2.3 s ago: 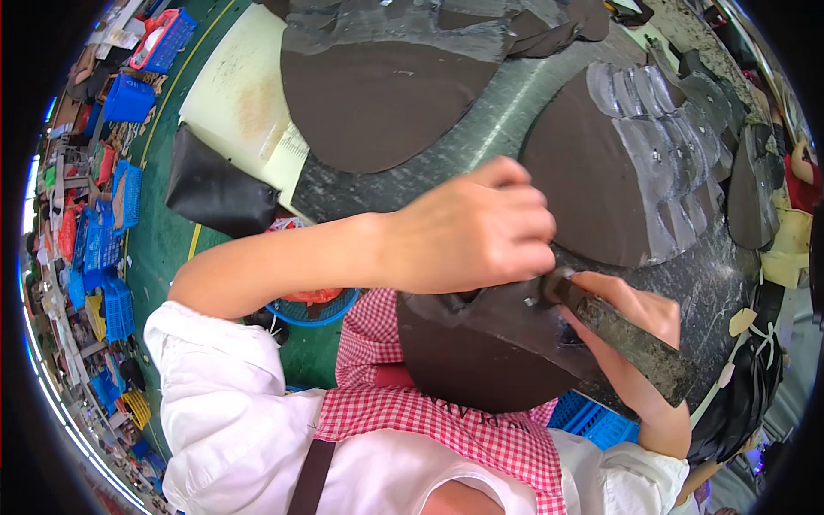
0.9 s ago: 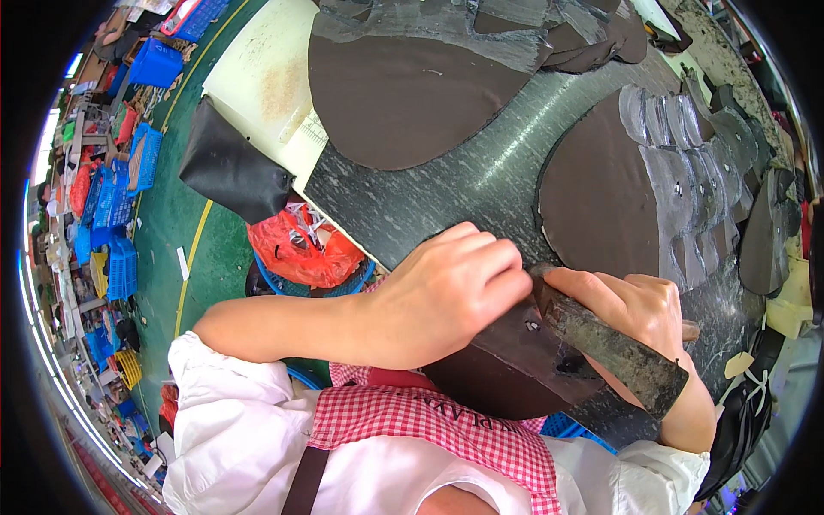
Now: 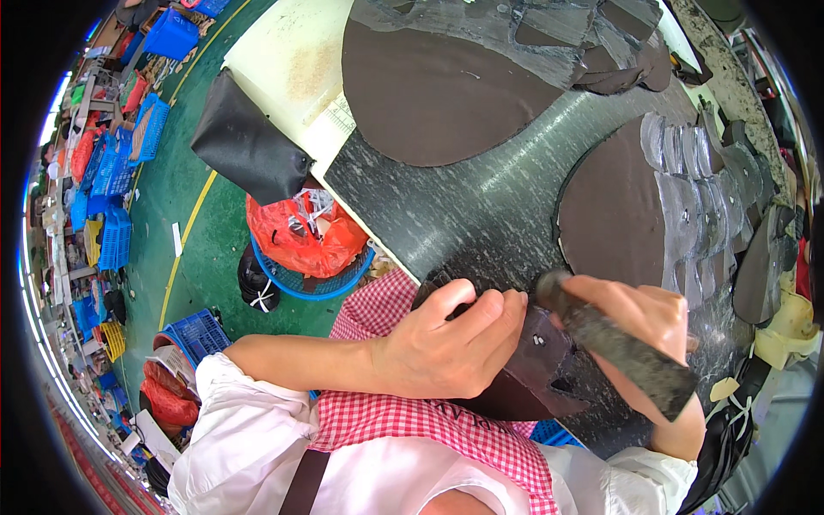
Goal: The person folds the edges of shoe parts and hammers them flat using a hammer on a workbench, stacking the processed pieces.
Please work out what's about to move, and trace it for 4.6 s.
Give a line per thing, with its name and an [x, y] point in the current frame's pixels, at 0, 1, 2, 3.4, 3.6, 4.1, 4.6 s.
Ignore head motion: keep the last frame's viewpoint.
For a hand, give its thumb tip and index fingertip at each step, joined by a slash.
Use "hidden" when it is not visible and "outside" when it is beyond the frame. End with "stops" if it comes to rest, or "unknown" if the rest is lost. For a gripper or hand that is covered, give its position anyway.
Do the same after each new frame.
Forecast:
metal hammer with wooden handle: [615, 342] [741, 305] [722, 220] [615, 407] [632, 400] [631, 391] [620, 385]
brown leather shoe upper: [521, 367] [449, 41] stops
brown leather shoe upper: [621, 219] [621, 219] [547, 410] [494, 372] stops
left hand: [487, 333]/[509, 304] [514, 30]/[530, 15] [557, 330]/[585, 308] [539, 303]/[563, 305] [528, 309]/[554, 305] [532, 309]/[561, 308] [526, 304]/[554, 305]
right hand: [571, 333]/[569, 286] [719, 274]/[729, 260] [706, 202]/[716, 193] [583, 391]/[602, 349] [593, 378]/[618, 343] [590, 369]/[609, 323] [584, 367]/[603, 317]

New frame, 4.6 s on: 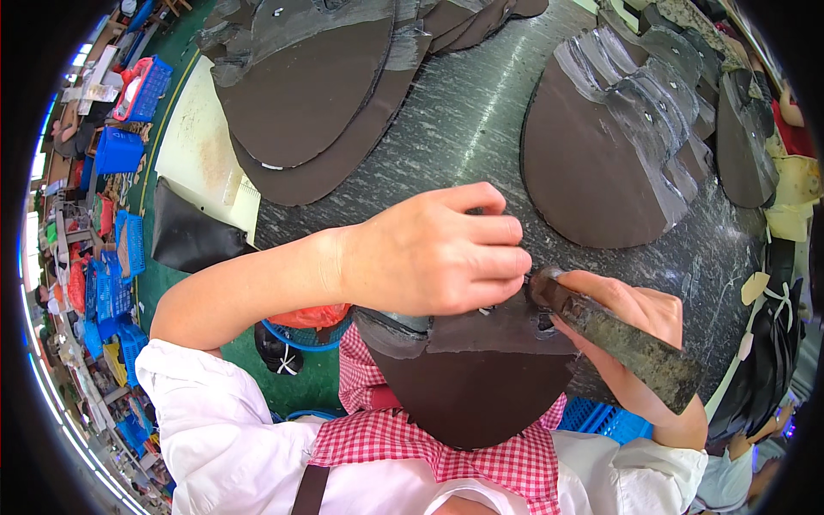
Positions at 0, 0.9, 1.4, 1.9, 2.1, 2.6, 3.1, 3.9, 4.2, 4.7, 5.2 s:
metal hammer with wooden handle: [614, 337] [603, 326] [587, 312] [674, 256] [626, 295] [618, 266] [612, 270] [728, 208] [710, 141] [659, 83] [663, 66]
brown leather shoe upper: [471, 367] [476, 370] [472, 371] [472, 360] [462, 342] [469, 348] [477, 347] [437, 298] [449, 301] [341, 97] [341, 97]
left hand: [483, 289]/[510, 280] [472, 306]/[493, 288] [461, 293]/[472, 267] [466, 278]/[480, 258] [497, 249]/[511, 229] [473, 279]/[489, 260] [469, 290]/[484, 261] [357, 166]/[339, 114] [412, 258]/[412, 204] [577, 124]/[577, 104] [602, 102]/[599, 72]
right hand: [569, 332]/[566, 273] [558, 304]/[539, 257] [535, 306]/[525, 258] [604, 253]/[604, 208] [568, 295]/[568, 261] [558, 270]/[553, 236] [558, 292]/[544, 232] [680, 187]/[689, 159] [676, 123]/[683, 105] [633, 84]/[640, 77] [638, 83]/[645, 75]

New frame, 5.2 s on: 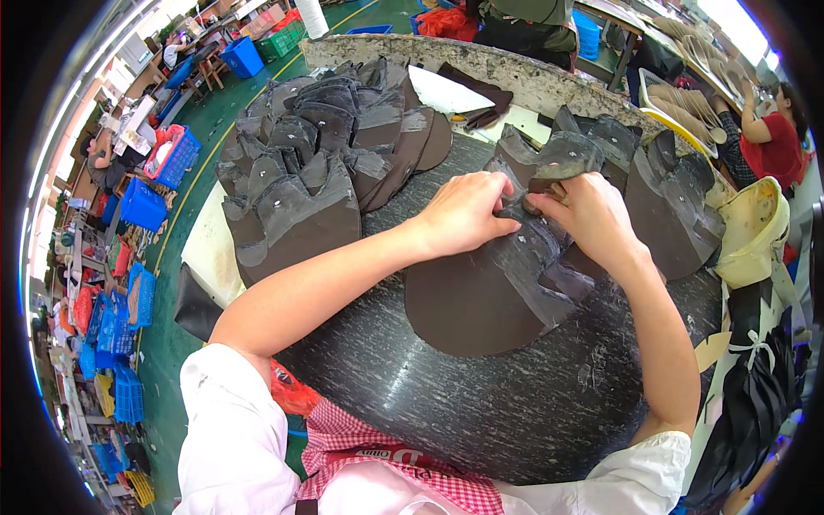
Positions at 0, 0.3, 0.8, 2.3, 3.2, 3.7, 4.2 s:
metal hammer with wooden handle: [561, 171] [541, 175] [501, 386] [496, 420] [492, 405] [467, 402] [466, 403]
brown leather shoe upper: [489, 286] [479, 323] [409, 442] [394, 446] stops
left hand: [508, 223]/[508, 194] [485, 289]/[498, 242] [379, 392]/[359, 377] [409, 383]/[421, 370] [396, 395]/[409, 376] [385, 398]/[387, 376] [377, 398]/[378, 376]
right hand: [534, 198]/[547, 186] [524, 202]/[546, 197] [458, 386]/[442, 363] [460, 416]/[458, 382] [452, 403]/[445, 357] [440, 398]/[424, 356] [432, 403]/[417, 356]

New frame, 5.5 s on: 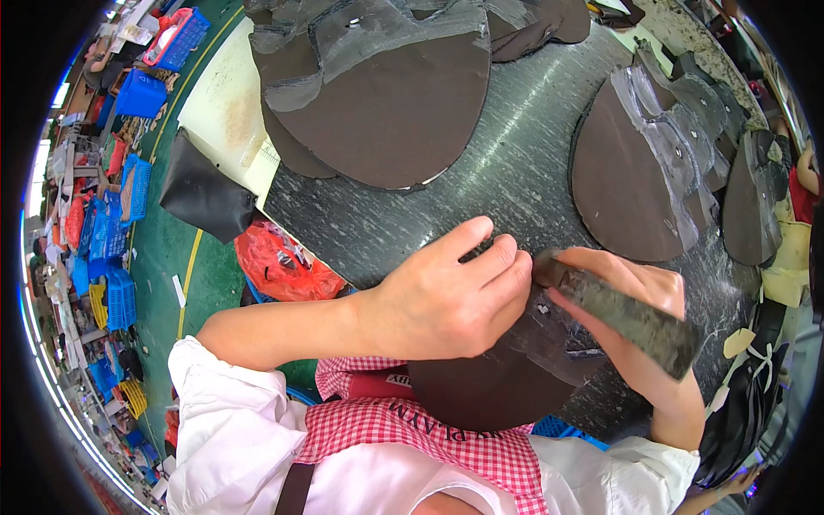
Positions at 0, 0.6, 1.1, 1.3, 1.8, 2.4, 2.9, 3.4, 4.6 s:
metal hammer with wooden handle: [618, 309] [616, 303] [615, 346] [652, 346] [732, 156] [697, 127] [622, 345] [610, 368] [611, 326]
brown leather shoe upper: [502, 367] [505, 366] [494, 369] [505, 360] [393, 95] stops
brown leather shoe upper: [627, 178] [627, 178] [627, 178] [627, 178] [636, 185] [648, 253] [474, 357] [467, 365] [475, 364]
left hand: [492, 298]/[509, 276] [486, 301]/[503, 275] [482, 330]/[480, 308] [488, 320]/[489, 304] [596, 127]/[625, 125] [647, 250]/[686, 221] [502, 297]/[516, 262] [495, 290]/[512, 283] [484, 299]/[505, 280]
right hand: [574, 294]/[583, 257] [563, 310]/[563, 254] [558, 336]/[559, 273] [591, 339]/[610, 282] [706, 143]/[711, 141] [675, 131]/[683, 134] [568, 346]/[577, 315] [560, 353]/[576, 324] [556, 309]/[565, 279]

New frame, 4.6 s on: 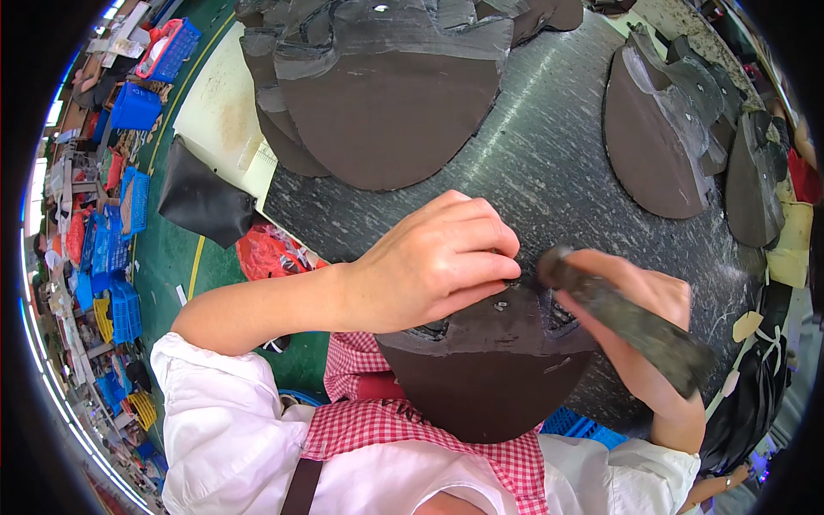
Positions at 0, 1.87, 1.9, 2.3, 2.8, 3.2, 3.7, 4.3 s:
metal hammer with wooden handle: [624, 317] [646, 301] [655, 300] [638, 291] [628, 301] [584, 354] [709, 94] [709, 123]
brown leather shoe upper: [487, 360] [485, 353] [484, 353] [487, 345] [485, 351] [478, 355] [383, 60] [383, 60]
brown leather shoe upper: [654, 142] [654, 142] [654, 142] [654, 142] [654, 142] [654, 142] [637, 138] [511, 350]
left hand: [494, 294]/[516, 273] [510, 282]/[528, 268] [507, 284]/[525, 271] [501, 282]/[529, 250] [487, 308]/[495, 288] [483, 297]/[501, 284] [631, 90]/[631, 60] [507, 284]/[510, 239]
right hand: [568, 301]/[576, 270] [588, 287]/[597, 254] [591, 283]/[600, 249] [578, 285]/[584, 252] [571, 292]/[575, 244] [571, 330]/[568, 306] [690, 91]/[700, 89] [703, 119]/[713, 101]

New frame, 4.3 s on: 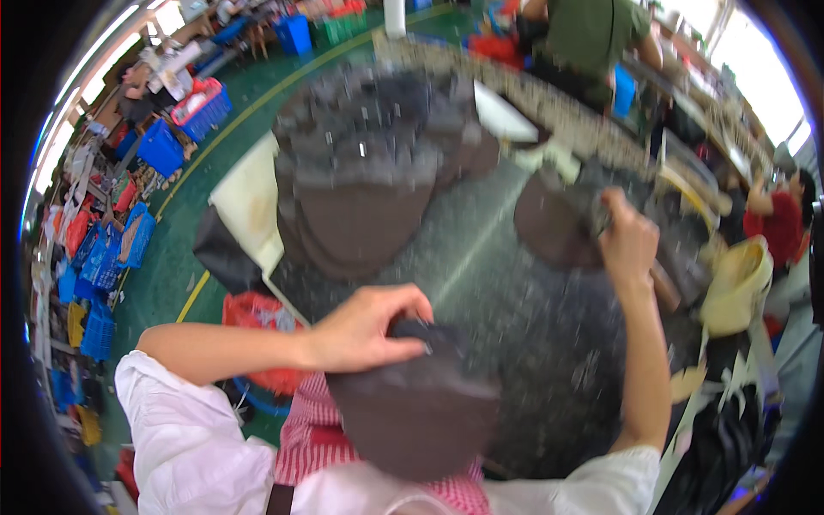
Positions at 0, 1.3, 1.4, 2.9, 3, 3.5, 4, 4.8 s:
metal hammer with wooden handle: [605, 219] [508, 366] [511, 362] [523, 382] [533, 354] [482, 338] [564, 362] [519, 311]
brown leather shoe upper: [418, 399] [401, 381] [406, 379] [409, 387] stops
bundle of leather pieces tied with white ribbon: [725, 375] [725, 375] [725, 375] [220, 157] [197, 162] [237, 174] [237, 177] [129, 212]
left hand: [419, 354]/[422, 324] [355, 369]/[396, 335] [358, 369]/[398, 335] [189, 155]/[205, 154] [180, 157]/[186, 160] [213, 172]/[220, 177] [213, 173]/[211, 164] [143, 225]/[139, 218]
right hand: [601, 218]/[606, 199] [478, 365]/[483, 355] [481, 366]/[486, 356] [483, 352]/[492, 321] [482, 346]/[494, 314] [455, 351]/[460, 336] [541, 381]/[543, 368] [534, 326]/[526, 319]

